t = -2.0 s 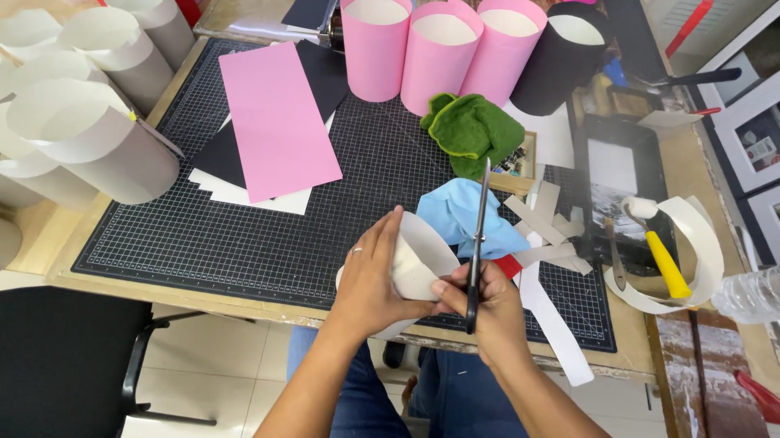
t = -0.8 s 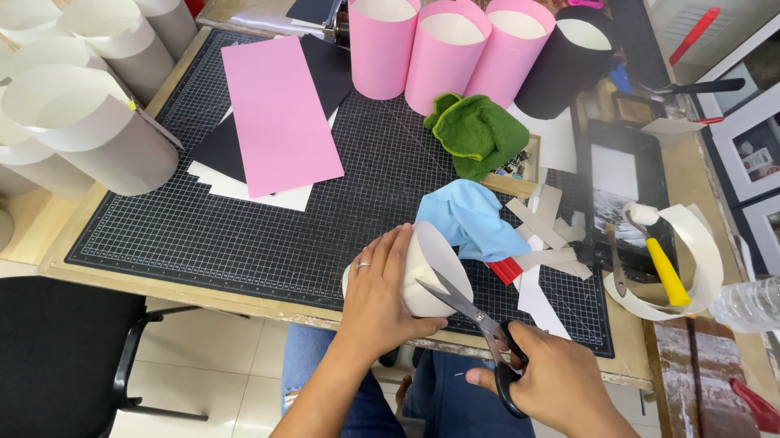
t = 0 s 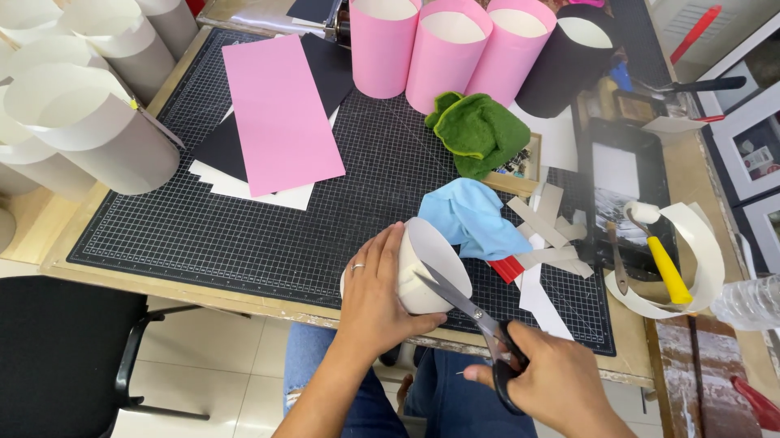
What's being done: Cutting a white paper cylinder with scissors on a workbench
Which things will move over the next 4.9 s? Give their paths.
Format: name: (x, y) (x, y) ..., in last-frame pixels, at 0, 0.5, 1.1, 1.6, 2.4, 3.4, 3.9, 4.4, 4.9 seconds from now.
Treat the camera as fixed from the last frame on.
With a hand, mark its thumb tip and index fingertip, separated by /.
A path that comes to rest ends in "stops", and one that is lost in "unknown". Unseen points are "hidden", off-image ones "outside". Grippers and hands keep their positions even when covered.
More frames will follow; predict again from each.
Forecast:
black-handled scissors: (483, 320) (482, 319) (484, 320) (488, 314) (480, 322) (485, 330) (478, 330) (509, 318) (456, 246)
left hand: (440, 323)/(398, 226) (439, 323)/(399, 226) (441, 324)/(396, 227) (435, 318)/(386, 224) (431, 326)/(390, 227) (435, 329)/(389, 236) (439, 331)/(390, 237) (433, 320)/(377, 230) (446, 318)/(380, 233)
right hand: (468, 373)/(517, 360) (466, 370)/(518, 356) (470, 371)/(518, 359) (487, 374)/(505, 335) (485, 382)/(525, 367) (518, 390)/(520, 375) (496, 391)/(519, 377) (505, 380)/(516, 350) (434, 292)/(441, 270)

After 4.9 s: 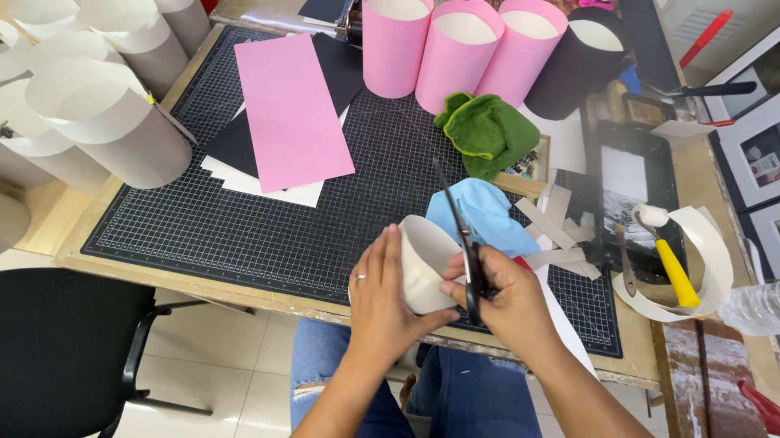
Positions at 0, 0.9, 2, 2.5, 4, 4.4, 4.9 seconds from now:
white paper cylinder: (414, 271) (423, 280) (432, 294) (408, 277) (413, 284) stops
black-handled scissors: (467, 243) (483, 260) (502, 277) (490, 253) (493, 288) (490, 302) (487, 309)
left hand: (456, 315)/(391, 230) (462, 318)/(410, 237) (462, 342)/(408, 248) (447, 322)/(384, 231) (438, 324)/(380, 228) (436, 325)/(386, 227) (434, 328)/(388, 230)
right hand: (444, 289)/(451, 267) (457, 289)/(468, 272) (467, 315)/(478, 293) (452, 298)/(463, 282) (487, 340)/(498, 308) (492, 360)/(522, 327) (485, 362)/(530, 341)

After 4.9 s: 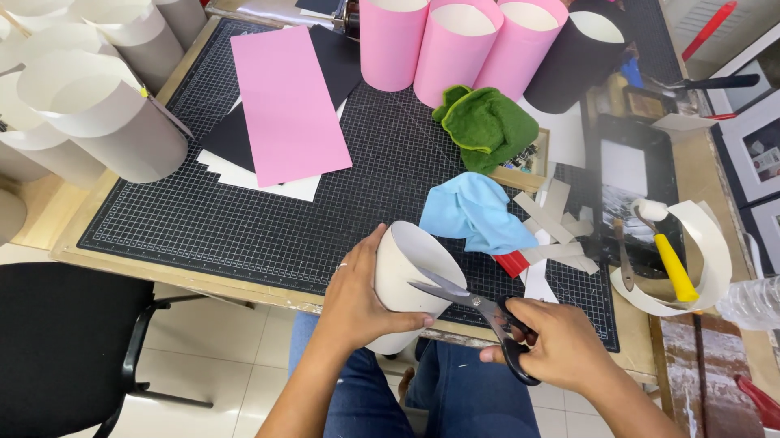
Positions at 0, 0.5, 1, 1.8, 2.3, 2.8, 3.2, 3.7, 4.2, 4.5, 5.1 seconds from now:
white paper cylinder: (408, 283) (411, 285) (412, 287) (413, 288) (422, 291) (424, 290) (425, 291) (428, 295) stops
black-handled scissors: (483, 305) (488, 310) (488, 309) (495, 318) (495, 317) (504, 327) (508, 329) stops
left hand: (429, 324)/(383, 226) (431, 327)/(383, 228) (432, 332)/(385, 231) (442, 330)/(381, 235) (454, 342)/(400, 244) (459, 341)/(405, 246) (462, 340)/(405, 248) (465, 343)/(407, 254) stops
right hand: (481, 358)/(525, 337) (488, 359)/(525, 339) (489, 368)/(527, 333) (496, 368)/(525, 347) (492, 379)/(538, 352) (499, 380)/(540, 367) (503, 381)/(547, 367) (494, 391)/(553, 384) (500, 385)/(556, 373) (498, 392)/(556, 378) (506, 387)/(567, 386)

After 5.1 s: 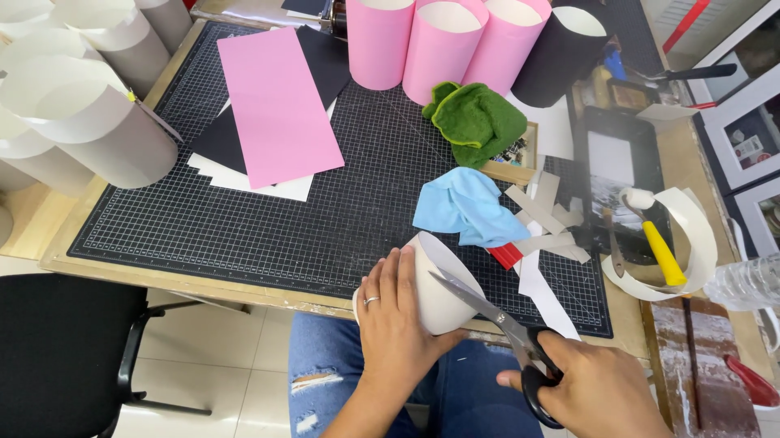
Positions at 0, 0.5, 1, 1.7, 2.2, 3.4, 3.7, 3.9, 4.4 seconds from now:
white paper cylinder: (425, 291) (424, 291) (394, 253) (392, 250) (395, 253) (391, 253) (393, 255) (397, 260) (398, 262)
black-handled scissors: (506, 324) (494, 280) (469, 235) (474, 283) (471, 287) (484, 295) (483, 293) (482, 296) (485, 305)
left hand: (462, 337)/(407, 250) (465, 336)/(404, 253) (437, 302)/(363, 204) (430, 296)/(375, 201) (433, 306)/(389, 207) (432, 302)/(378, 209) (435, 306)/(380, 212) (439, 308)/(388, 216) (440, 309)/(390, 220)
right hand: (503, 377)/(562, 372) (466, 314)/(471, 285) (436, 274)/(452, 257) (469, 335)/(502, 314) (459, 338)/(499, 320) (471, 343)/(513, 327) (470, 341)/(512, 327) (467, 347)/(514, 332) (471, 350)/(509, 346)

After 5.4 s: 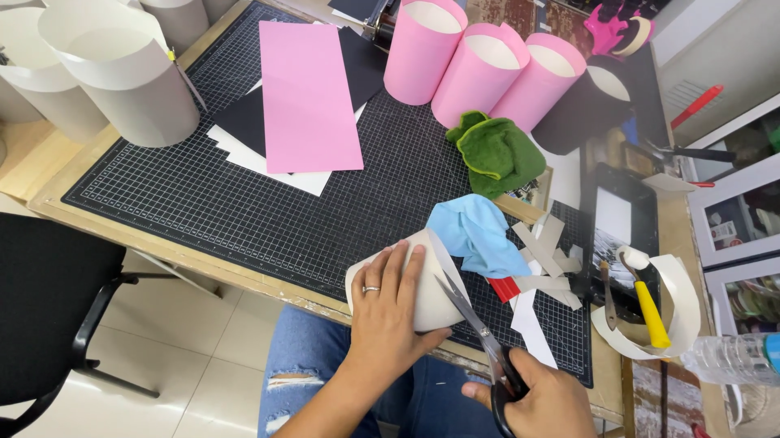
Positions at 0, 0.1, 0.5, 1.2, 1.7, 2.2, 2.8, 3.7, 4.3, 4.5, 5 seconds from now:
black-handled scissors: (486, 337) (488, 337) (488, 339) (498, 299) (492, 273) (509, 302) (486, 326) (491, 333) stops
left hand: (445, 333)/(419, 250) (446, 333)/(419, 250) (450, 343)/(429, 261) (452, 351)/(420, 266) (448, 328)/(395, 228) (440, 325)/(394, 230) (444, 331)/(410, 236) (446, 331)/(412, 239) (445, 329)/(408, 239) (446, 329)/(408, 240) (449, 331)/(413, 249)
right hand: (463, 384)/(510, 390) (468, 384)/(513, 391) (464, 387)/(513, 387) (458, 324)/(479, 314) (449, 308)/(468, 297) (480, 339)/(495, 319) (470, 379)/(502, 361) (470, 383)/(508, 367) (464, 379)/(511, 383) stops

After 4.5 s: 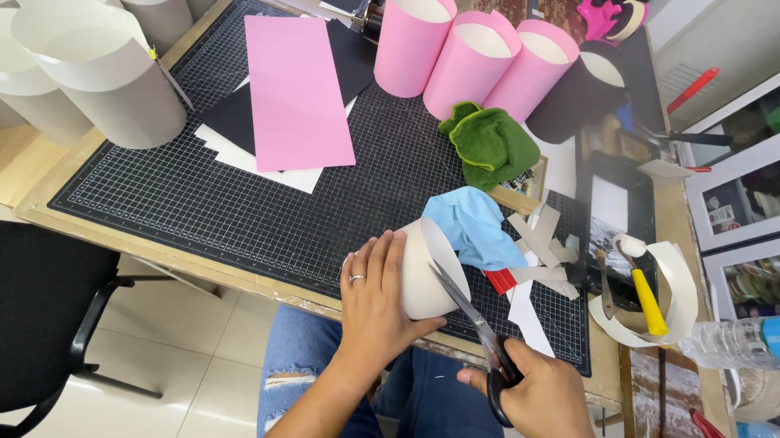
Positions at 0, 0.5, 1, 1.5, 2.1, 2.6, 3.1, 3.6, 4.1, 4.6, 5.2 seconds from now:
white paper cylinder: (411, 273) (412, 280) (412, 280) (416, 282) (419, 287) (421, 292) (421, 293) (421, 293) (404, 266) (402, 258) (405, 257)
black-handled scissors: (484, 331) (482, 331) (490, 335) (494, 339) (496, 337) (496, 342) (496, 344) (521, 318) (487, 280) (489, 297) (482, 307)
left hand: (442, 324)/(399, 236) (444, 326)/(405, 245) (453, 332)/(405, 243) (450, 335)/(400, 240) (459, 340)/(419, 252) (458, 342)/(423, 259) (459, 341)/(419, 260) (456, 344)/(419, 263) (448, 311)/(393, 230) (431, 311)/(392, 219) (435, 311)/(396, 219)
right hand: (463, 374)/(507, 377) (457, 375)/(502, 376) (467, 380)/(517, 384) (471, 387)/(526, 387) (470, 385)/(527, 390) (472, 391)/(529, 396) (474, 393)/(528, 403) (488, 355)/(505, 340) (448, 303)/(466, 296) (463, 337)/(487, 293) (465, 360)/(501, 338)

